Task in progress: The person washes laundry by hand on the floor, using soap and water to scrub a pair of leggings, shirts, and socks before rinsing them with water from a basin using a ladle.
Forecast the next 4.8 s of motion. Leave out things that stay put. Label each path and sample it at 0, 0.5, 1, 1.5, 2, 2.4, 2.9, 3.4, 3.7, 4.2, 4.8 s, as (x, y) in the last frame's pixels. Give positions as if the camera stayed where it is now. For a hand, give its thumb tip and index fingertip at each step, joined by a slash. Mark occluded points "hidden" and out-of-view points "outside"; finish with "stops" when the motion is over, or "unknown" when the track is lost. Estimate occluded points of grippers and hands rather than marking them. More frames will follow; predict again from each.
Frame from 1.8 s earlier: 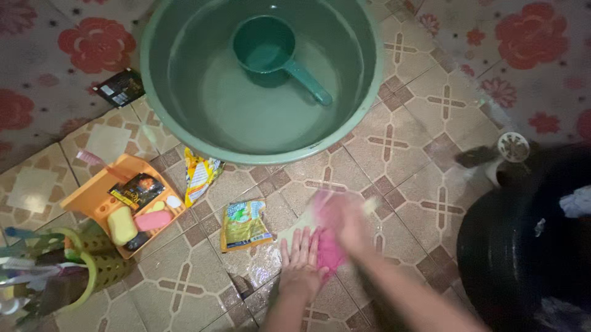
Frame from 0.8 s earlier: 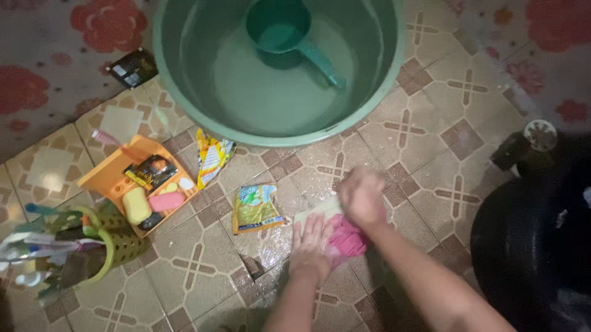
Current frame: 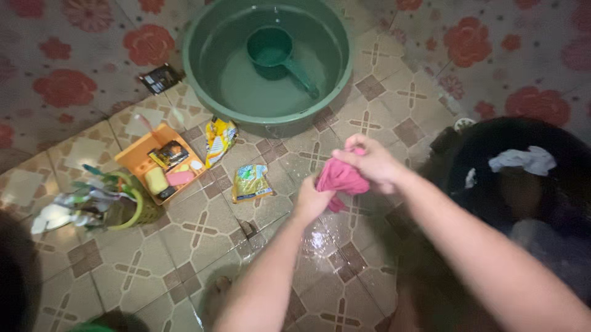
pink and cream socks: (341, 178) (373, 224) (352, 216) (374, 218) (357, 220) (347, 214) (338, 196) (292, 215) (291, 215) (258, 208) (258, 177)
left hand: (336, 189)/(334, 173) (369, 189)/(338, 150) (372, 214)/(395, 221) (398, 222)/(398, 225) (385, 237)/(364, 233) (368, 232)/(354, 222) (260, 189)/(280, 182) (297, 229)/(293, 193) (276, 215)/(243, 172) (251, 168)/(257, 182) (248, 164)/(250, 170)
right hand: (334, 156)/(340, 151) (368, 224)/(353, 177) (387, 159)/(327, 180) (364, 152)/(353, 155) (341, 166)/(347, 185) (339, 168)/(342, 158) (382, 190)/(370, 139) (316, 223)/(310, 203) (323, 216)/(322, 198) (292, 183)/(286, 171) (291, 98)/(302, 70)

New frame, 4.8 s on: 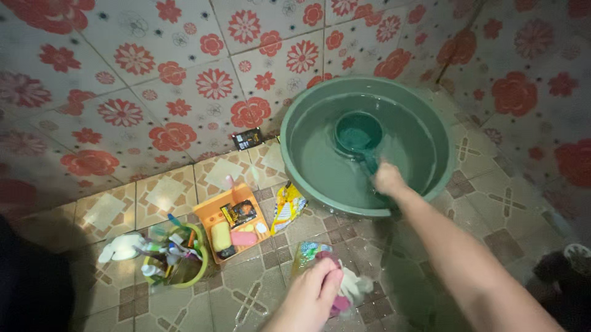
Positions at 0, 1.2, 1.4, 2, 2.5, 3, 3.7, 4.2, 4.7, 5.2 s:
pink and cream socks: (345, 288) (320, 320) (329, 309) outside (424, 329) (380, 304) (381, 289) (411, 306) (374, 292) outside
green plastic ladle: (359, 136) (351, 168) (351, 193) (378, 285) (402, 314) stops
left hand: (338, 271)/(336, 274) (347, 262)/(325, 267) (349, 275)/(341, 263) (379, 283)/(384, 267) outside/(451, 314) outside/(374, 327) outside/(368, 328) (376, 265)/(398, 277) (397, 284)/(398, 273) outside
right hand: (368, 179)/(383, 153) (352, 212)/(360, 213) (348, 248)/(353, 238) (385, 327)/(394, 324) outside/(417, 276) (382, 309)/(386, 296) (394, 315)/(382, 301) (423, 289)/(408, 282) (429, 321)/(410, 303) (397, 278)/(418, 279)

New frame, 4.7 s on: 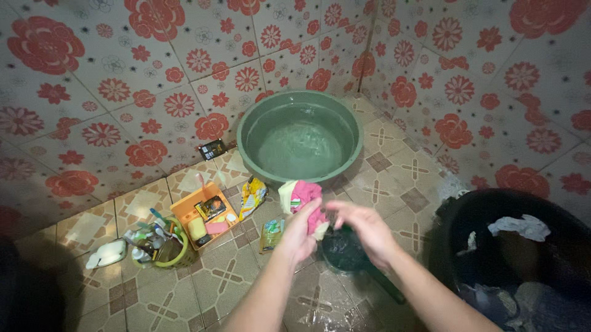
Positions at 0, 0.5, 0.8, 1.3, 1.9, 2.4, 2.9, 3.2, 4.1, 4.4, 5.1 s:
pink and cream socks: (304, 205) (344, 232) (336, 243) (278, 237) outside outside hidden hidden hidden hidden hidden
blue and grey patterned garment: (540, 304) (540, 304) (540, 304) (540, 304) (540, 304) (540, 304) (540, 304) outside (506, 185) (400, 165) (514, 166)
left hand: (318, 198)/(323, 199) (365, 225)/(360, 226) (349, 228)/(348, 234) (293, 235)/(272, 223) outside (234, 217)/(185, 197) (439, 277)/(436, 241) (465, 297)/(466, 274) (473, 83)/(476, 87) (320, 71)/(336, 73) (553, 142)/(539, 86)
right hand: (340, 217)/(331, 213) (319, 197)/(332, 195) (312, 206)/(311, 207) (257, 224)/(269, 194) (18, 299)/outside (244, 235)/(240, 186) (443, 258)/(454, 225) (493, 305)/(500, 295) (503, 234)/(546, 170) (508, 257)/(507, 236) outside

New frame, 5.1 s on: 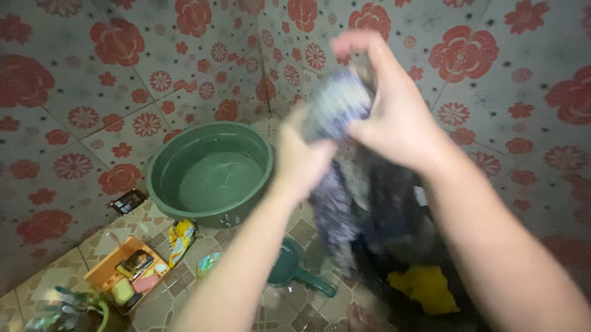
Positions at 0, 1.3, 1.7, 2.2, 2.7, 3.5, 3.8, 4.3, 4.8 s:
green plastic ladle: (284, 263) (285, 261) (294, 209) (302, 176) (352, 189) (266, 231) (225, 263) (203, 257) (203, 257)
blue and grey patterned garment: (334, 157) (183, 208) (241, 255) (268, 243) (259, 171) (292, 226) (292, 226) (290, 220) (292, 211)
dark scrub brush: hidden hidden hidden hidden hidden (364, 195) (364, 195) (364, 195) (345, 206)
left hand: (332, 137)/(321, 102) (172, 184)/(171, 165) (246, 228)/(236, 214) (284, 216)/(276, 202) (253, 118)/(244, 107) (259, 229)/(253, 215) (277, 238)/(276, 226) (294, 228)/(292, 218) (297, 233)/(300, 220)
right hand: (343, 136)/(340, 71) (300, 275)/(310, 276) (305, 238)/(315, 238) (313, 206)/(319, 210) (349, 213)/(351, 217) (281, 257)/(287, 250) (250, 284)/(248, 274) (320, 220)/(327, 209) (346, 202)/(362, 194)

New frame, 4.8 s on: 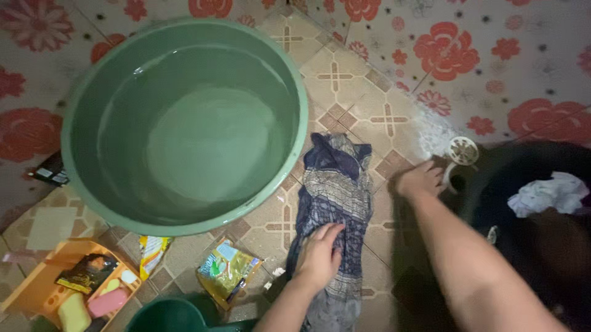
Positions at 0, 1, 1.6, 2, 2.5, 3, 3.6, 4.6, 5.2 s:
blue and grey patterned garment: (332, 221) (328, 244) (328, 244) (328, 244) (328, 244) (329, 234) (331, 236) (348, 234) (365, 234)
dark scrub brush: (403, 180) (322, 261) (318, 255) (294, 262) (338, 223) (308, 290) (337, 178) hidden hidden
yellow-green detergent sachet: (228, 272) (243, 257) (304, 281) (281, 287) (248, 265) stops
left hand: (337, 252)/(341, 226) (242, 252)/(226, 241) (304, 263)/(307, 259) (284, 262)/(288, 267) (322, 285)/(278, 247) (331, 304)/(278, 262) (333, 312)/(281, 262) (333, 320)/(293, 265) (371, 241)/(382, 233)
right hand: (404, 174)/(432, 160) (331, 252)/(319, 232) (308, 276)/(309, 235) (285, 269)/(289, 261) (335, 230)/(334, 205) (321, 260)/(301, 237) (327, 199)/(332, 195) (338, 242)/(320, 232) (392, 232)/(374, 232)

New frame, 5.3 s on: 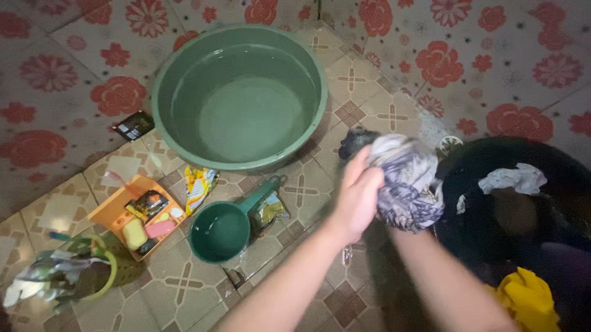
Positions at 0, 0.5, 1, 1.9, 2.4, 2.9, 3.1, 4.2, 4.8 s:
blue and grey patterned garment: (402, 180) (321, 204) (327, 187) (329, 194) (335, 190) (336, 192) (348, 201) (384, 320) outside
dark scrub brush: hidden hidden hidden hidden (367, 173) (380, 180) hidden hidden hidden
left hand: (378, 173)/(382, 143) (320, 252)/(288, 223) (320, 269)/(294, 229) (316, 270)/(294, 225) (319, 264)/(293, 222) (319, 268)/(296, 224) (340, 268)/(320, 233) (363, 282)/(390, 276) (366, 301)/(380, 288)
right hand: (382, 160)/(364, 159) (340, 188)/(340, 173) (302, 199)/(299, 187) (318, 205)/(317, 191) (355, 175)/(363, 182) (373, 189)/(378, 172) (368, 219)/(381, 204) (409, 256)/(364, 266) (338, 260)/(337, 232)

